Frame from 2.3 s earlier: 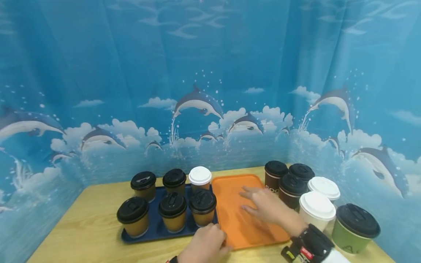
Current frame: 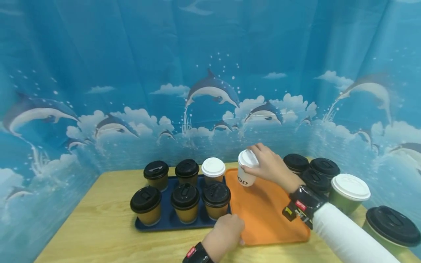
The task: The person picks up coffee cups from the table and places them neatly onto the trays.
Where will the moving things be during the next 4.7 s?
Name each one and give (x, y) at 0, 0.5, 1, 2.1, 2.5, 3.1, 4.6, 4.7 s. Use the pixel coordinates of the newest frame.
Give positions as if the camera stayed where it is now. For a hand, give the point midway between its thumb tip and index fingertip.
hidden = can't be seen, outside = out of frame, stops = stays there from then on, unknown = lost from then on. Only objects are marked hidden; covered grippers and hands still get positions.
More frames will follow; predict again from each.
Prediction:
white cup with white lid: (248, 167) (237, 163) stops
right hand: (245, 159) (230, 155) (229, 157) (228, 156) (235, 154) (292, 151) (302, 173) (300, 172)

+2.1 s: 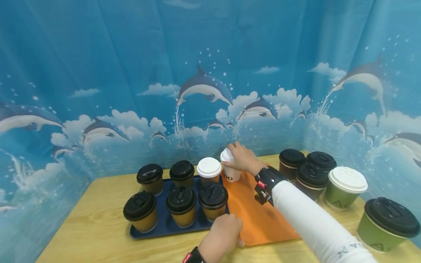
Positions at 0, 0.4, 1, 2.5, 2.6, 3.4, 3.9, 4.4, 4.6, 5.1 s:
dark brown cup with black lid: (310, 181) (310, 181) (310, 181) (308, 184) (306, 181) (249, 178) (239, 183) stops
right hand: (224, 155) (231, 153) (287, 147) (299, 169) (297, 168) (243, 167) (232, 171) (230, 173) stops

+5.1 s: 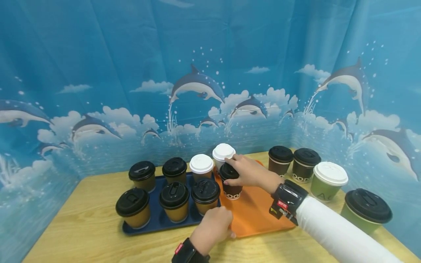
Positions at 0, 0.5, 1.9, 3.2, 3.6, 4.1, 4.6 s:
green cup with black lid: (364, 212) (364, 212) (364, 212) (338, 206) (280, 197) (245, 198) (243, 200)
right hand: (223, 171) (224, 171) (343, 178) (327, 188) (271, 181) (238, 184) (233, 190)

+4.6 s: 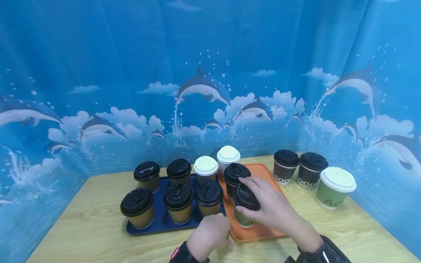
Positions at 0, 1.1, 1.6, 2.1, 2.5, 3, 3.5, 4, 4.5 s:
left hand: (227, 243) (228, 234) (230, 232) (233, 232) (233, 234) stops

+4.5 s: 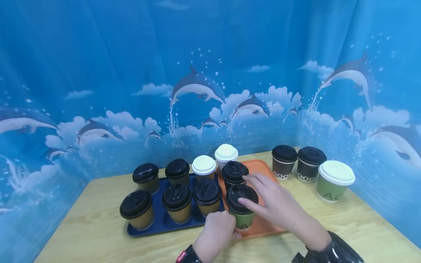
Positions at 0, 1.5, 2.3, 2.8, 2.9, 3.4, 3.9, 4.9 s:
green cup with white lid: (334, 181) (332, 183) (317, 178) (275, 160) (267, 155) (251, 153) (252, 156) (253, 157)
right hand: (241, 187) (329, 172) (314, 168) (271, 151) (265, 147) (248, 145) stops

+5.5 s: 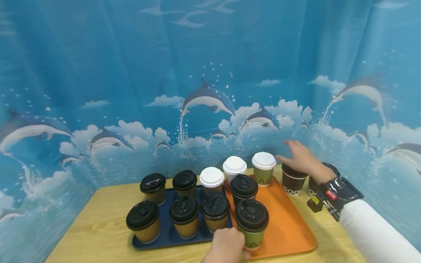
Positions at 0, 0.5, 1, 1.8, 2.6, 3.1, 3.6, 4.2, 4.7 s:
dark brown cup with black lid: (323, 180) (323, 180) (322, 181) (324, 185) (309, 192) (280, 184) (277, 182) (273, 185) (272, 186)
right hand: (279, 150) (310, 157) (321, 170) (322, 172) (304, 179) (278, 172) (274, 173) (270, 176) (269, 178)

